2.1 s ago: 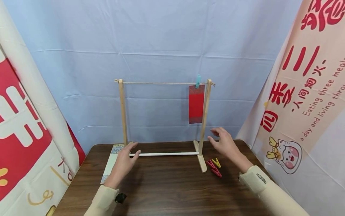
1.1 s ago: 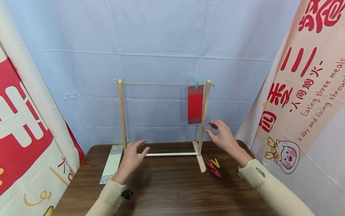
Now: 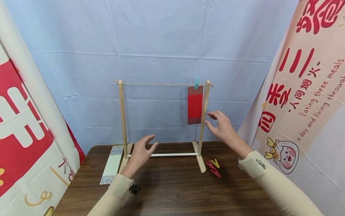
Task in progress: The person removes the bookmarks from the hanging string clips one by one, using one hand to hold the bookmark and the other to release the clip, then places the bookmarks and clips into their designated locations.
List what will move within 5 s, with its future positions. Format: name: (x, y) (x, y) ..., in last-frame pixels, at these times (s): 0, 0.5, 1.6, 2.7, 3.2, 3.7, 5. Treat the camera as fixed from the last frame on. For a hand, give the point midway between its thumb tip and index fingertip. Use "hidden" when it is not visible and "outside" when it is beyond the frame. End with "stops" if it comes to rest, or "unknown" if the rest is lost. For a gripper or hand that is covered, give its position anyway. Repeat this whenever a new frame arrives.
left hand: (161, 139) (164, 137) (172, 133) (178, 130) (180, 129) (182, 127) (186, 126)
right hand: (210, 118) (209, 113) (208, 102) (208, 91) (207, 87) (208, 86) (210, 83)

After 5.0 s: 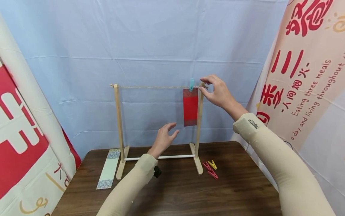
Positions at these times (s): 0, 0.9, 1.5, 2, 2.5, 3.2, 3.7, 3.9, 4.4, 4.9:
left hand: (182, 128) (186, 128) (187, 127) (189, 126) (190, 125) (190, 125) (191, 126) (191, 127) (189, 128) (187, 127)
right hand: (204, 85) (204, 84) (202, 83) (201, 83) (198, 81) (194, 81) stops

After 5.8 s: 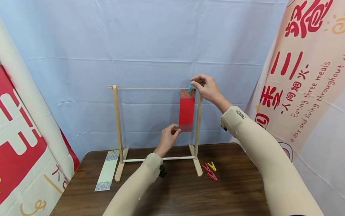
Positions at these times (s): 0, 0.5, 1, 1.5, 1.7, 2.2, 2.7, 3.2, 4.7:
red bookmark: (187, 111) (186, 112) (184, 113) (181, 115) (179, 116) (176, 118) (173, 118) (168, 120) (152, 126)
teal clothespin: (191, 88) (191, 87) (191, 85) (191, 84) (191, 84) (191, 83) (192, 83) (194, 84) (200, 97)
left hand: (185, 129) (184, 130) (182, 130) (179, 133) (177, 134) (175, 135) (172, 137) (167, 138) (152, 145)
right hand: (195, 82) (195, 81) (196, 80) (197, 78) (197, 78) (197, 78) (199, 79) (201, 81) (207, 95)

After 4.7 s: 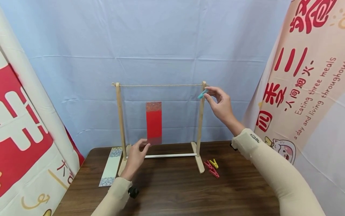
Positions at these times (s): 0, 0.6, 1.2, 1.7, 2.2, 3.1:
red bookmark: (154, 124) (147, 126) (141, 129) (138, 132) (136, 133) (128, 140)
teal clothespin: (202, 94) (204, 100) (205, 107) (206, 112) (207, 117) (209, 128)
left hand: (154, 143) (147, 145) (141, 148) (137, 151) (134, 152) (126, 159)
right hand: (209, 92) (210, 98) (210, 104) (211, 108) (211, 115) (213, 126)

